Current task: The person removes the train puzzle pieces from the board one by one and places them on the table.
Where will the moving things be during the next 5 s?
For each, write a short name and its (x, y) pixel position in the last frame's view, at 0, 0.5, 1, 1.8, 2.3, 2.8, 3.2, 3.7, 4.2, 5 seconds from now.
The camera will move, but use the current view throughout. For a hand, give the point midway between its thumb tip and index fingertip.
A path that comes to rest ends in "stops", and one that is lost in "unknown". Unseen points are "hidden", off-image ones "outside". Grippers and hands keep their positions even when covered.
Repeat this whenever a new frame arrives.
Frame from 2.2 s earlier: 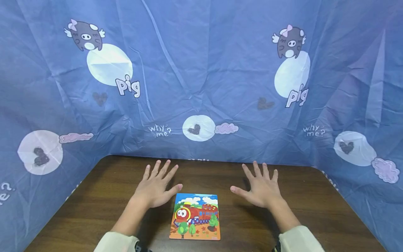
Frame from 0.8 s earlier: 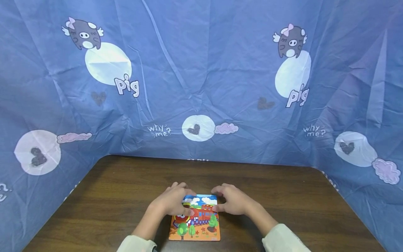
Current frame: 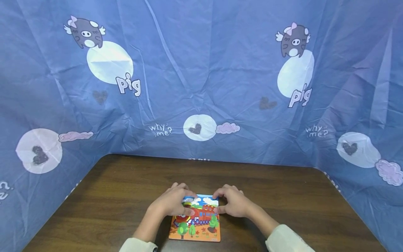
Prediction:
puzzle piece with cloud and red train roof: (210, 204) (210, 204) (210, 204) (210, 204) (210, 204) (210, 204) (211, 202) (210, 202) (213, 195) (246, 186)
left hand: (195, 202) (194, 202) (188, 201) stops
right hand: (210, 201) (210, 202) (211, 202) (211, 200) (211, 201) (212, 200) (211, 200) (210, 197) (214, 187) (244, 180)

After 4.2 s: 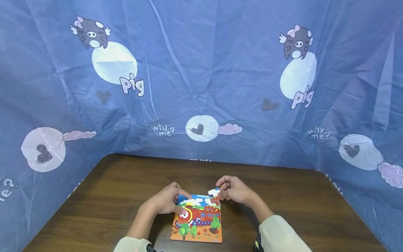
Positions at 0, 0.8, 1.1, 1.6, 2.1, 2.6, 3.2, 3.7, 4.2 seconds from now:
puzzle piece with cloud and red train roof: (215, 195) (248, 187) (258, 186) (268, 187) stops
right hand: (216, 188) (246, 181) (256, 181) (268, 182) (268, 184) (257, 179) (232, 180) (216, 186) (205, 196)

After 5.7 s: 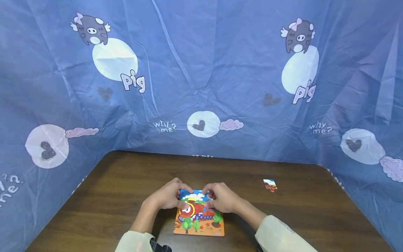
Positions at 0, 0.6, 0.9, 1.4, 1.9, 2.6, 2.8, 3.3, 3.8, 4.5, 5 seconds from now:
puzzle piece with blue sky and yellow-green tab: (200, 196) (200, 196) (200, 196) (201, 196) (200, 196) (200, 195) (201, 195) (200, 195) (200, 195) (215, 186) (234, 180)
right hand: (202, 196) (201, 195) (201, 195) (202, 195) (202, 195) (203, 191) (203, 190) (204, 190) (203, 189) (218, 180) (236, 175)

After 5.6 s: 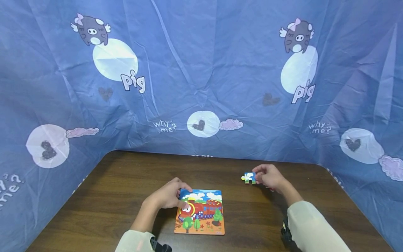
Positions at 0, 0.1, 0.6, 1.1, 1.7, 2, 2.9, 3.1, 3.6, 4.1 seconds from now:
right hand: (250, 174) (252, 174) (257, 177) (252, 176) (228, 174) (214, 179) (192, 197) stops

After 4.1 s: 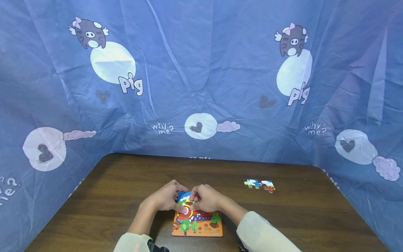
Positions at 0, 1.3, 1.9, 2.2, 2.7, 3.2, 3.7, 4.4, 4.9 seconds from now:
corner puzzle piece with sky and green hill: (185, 197) (187, 198) (203, 189) (213, 184) (229, 181) stops
right hand: (190, 201) (195, 198) (205, 189) (214, 184) (229, 181) (233, 182) (232, 182) (224, 184) (214, 195)

